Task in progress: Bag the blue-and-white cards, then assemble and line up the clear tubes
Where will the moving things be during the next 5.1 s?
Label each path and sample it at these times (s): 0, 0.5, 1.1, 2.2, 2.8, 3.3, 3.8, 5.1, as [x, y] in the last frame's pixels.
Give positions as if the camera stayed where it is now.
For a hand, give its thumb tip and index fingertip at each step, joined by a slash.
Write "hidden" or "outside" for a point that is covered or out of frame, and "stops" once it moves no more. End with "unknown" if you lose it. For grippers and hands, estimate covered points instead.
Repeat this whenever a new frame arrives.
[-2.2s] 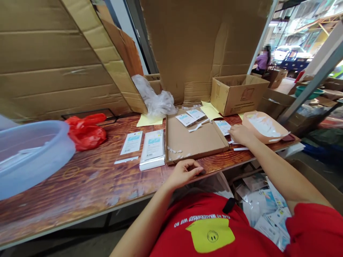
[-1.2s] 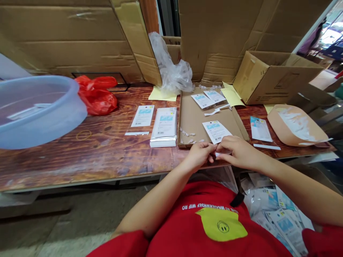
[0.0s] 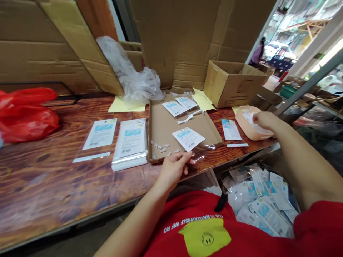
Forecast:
blue-and-white card in clear sleeve: [189, 139] [190, 139] [190, 140] [187, 144] [189, 150] [187, 153] [189, 161] [191, 156]
white adhesive backing strip: [253, 119] [259, 117] [253, 118] [262, 120] hidden hidden hidden hidden
left hand: [194, 152]/[195, 158] [185, 159]/[189, 153] [191, 155]/[191, 152] [177, 158]/[180, 157] [176, 168]/[180, 168] [176, 171]/[179, 173] [185, 182]/[184, 186] [186, 175]/[181, 179]
right hand: [255, 118]/[255, 118] [257, 121]/[257, 118] [253, 106]/[254, 115] [261, 118]/[263, 116] [201, 168]/[199, 164] [203, 168]/[198, 169] [206, 177]/[207, 176] [202, 169]/[208, 171]

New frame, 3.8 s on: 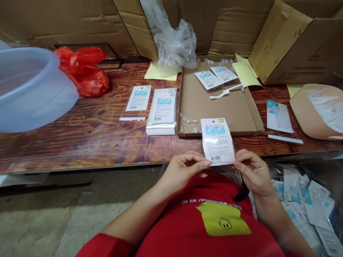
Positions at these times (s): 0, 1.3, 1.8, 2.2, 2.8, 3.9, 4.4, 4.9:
blue-and-white card in clear sleeve: [218, 141] [220, 137] [219, 135] [237, 150] [231, 224] [327, 243] hidden hidden
blue-and-white card in clear sleeve: [279, 117] [279, 117] [279, 117] [279, 117] [279, 117] [279, 117] [278, 118] [259, 121]
white adhesive backing strip: [285, 139] [285, 139] [285, 139] [285, 139] [285, 139] [285, 139] [276, 138] [267, 144]
left hand: [212, 164]/[208, 166] [213, 156]/[206, 158] [214, 155]/[207, 159] [223, 155]/[228, 144] [265, 217]/[246, 203] [253, 177]/[249, 171] [252, 162]/[238, 162] [253, 166]/[238, 161]
right hand: [234, 164]/[236, 164] [231, 154]/[237, 158] [224, 156]/[221, 147] [245, 159]/[241, 147] outside [327, 212]/[325, 209] [293, 138]/[283, 128] unknown

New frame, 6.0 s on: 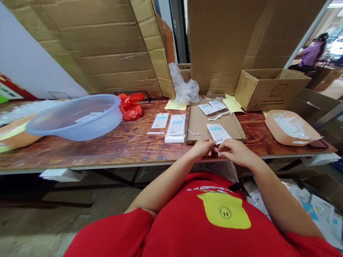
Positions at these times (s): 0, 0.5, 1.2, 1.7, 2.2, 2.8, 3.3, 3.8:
blue-and-white card in clear sleeve: [219, 133] [220, 131] [218, 133] [217, 131] [214, 138] [216, 144] [216, 142] [216, 141]
white adhesive backing strip: [219, 151] [218, 142] hidden hidden hidden hidden hidden hidden
left hand: [217, 141]/[215, 144] [216, 142]/[214, 144] [213, 136]/[211, 142] [212, 144]/[214, 140] [204, 147]/[209, 147] [209, 155]/[205, 157] [209, 155]/[201, 159] [210, 152]/[203, 157]

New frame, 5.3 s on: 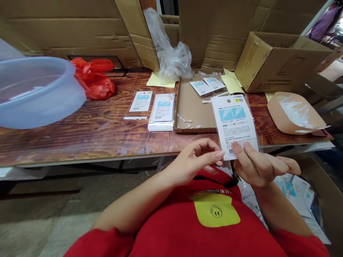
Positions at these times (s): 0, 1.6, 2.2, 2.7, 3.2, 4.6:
blue-and-white card in clear sleeve: [235, 126] [215, 114] [212, 122] stops
left hand: [229, 154]/[219, 155] [210, 137]/[202, 138] [212, 138]/[207, 139] [202, 135]/[198, 128] [201, 132]/[199, 132] [203, 136]/[194, 131]
right hand: [231, 154]/[231, 148] [226, 127]/[235, 99] [212, 133]/[210, 125] [207, 139]/[201, 126] [207, 138]/[199, 126] [203, 141]/[199, 126]

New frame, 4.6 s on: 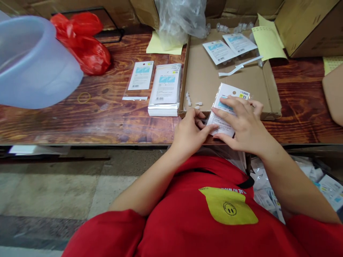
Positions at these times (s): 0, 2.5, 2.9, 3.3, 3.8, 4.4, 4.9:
blue-and-white card in clear sleeve: [219, 51] [222, 40] [261, 69] hidden [271, 205] [246, 81] [247, 89]
white adhesive backing strip: [230, 71] [236, 64] outside [276, 90] [260, 131] [261, 110] [243, 128]
left hand: [216, 126]/[204, 119] [220, 52]/[221, 58] [276, 13]/[266, 24] [285, 121]/[257, 124] [259, 171]/[266, 176] [229, 99]/[247, 101] [235, 120]/[225, 128]
right hand: [216, 133]/[211, 112] outside [326, 64]/outside [301, 157]/[265, 126] [268, 196]/[272, 168] [280, 106]/[264, 97] [262, 119]/[248, 119]

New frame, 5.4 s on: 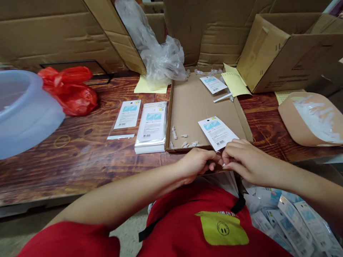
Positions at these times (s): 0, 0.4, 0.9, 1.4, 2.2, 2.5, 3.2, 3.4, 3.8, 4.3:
blue-and-white card in clear sleeve: [218, 133] [213, 131] [213, 130] [212, 131] [212, 140] [210, 142] [214, 146] stops
white adhesive backing strip: [223, 163] [315, 122] [315, 109] [310, 113] hidden hidden hidden hidden hidden hidden
left hand: [219, 158]/[219, 164] [216, 155]/[210, 173] [212, 151]/[216, 146] [207, 152]/[211, 147] [206, 159]/[201, 159] [202, 160]/[199, 161] [205, 162]/[201, 164] [205, 161]/[200, 167] [208, 160]/[199, 166] [215, 163]/[195, 155]
right hand: [229, 163]/[230, 167] [317, 106]/[318, 114] [309, 109]/[308, 107] [309, 109]/[312, 109] [246, 152]/[241, 139] [226, 165]/[220, 157] [229, 166]/[233, 171] [229, 163]/[233, 171] [227, 160]/[234, 171] [227, 162]/[217, 152]

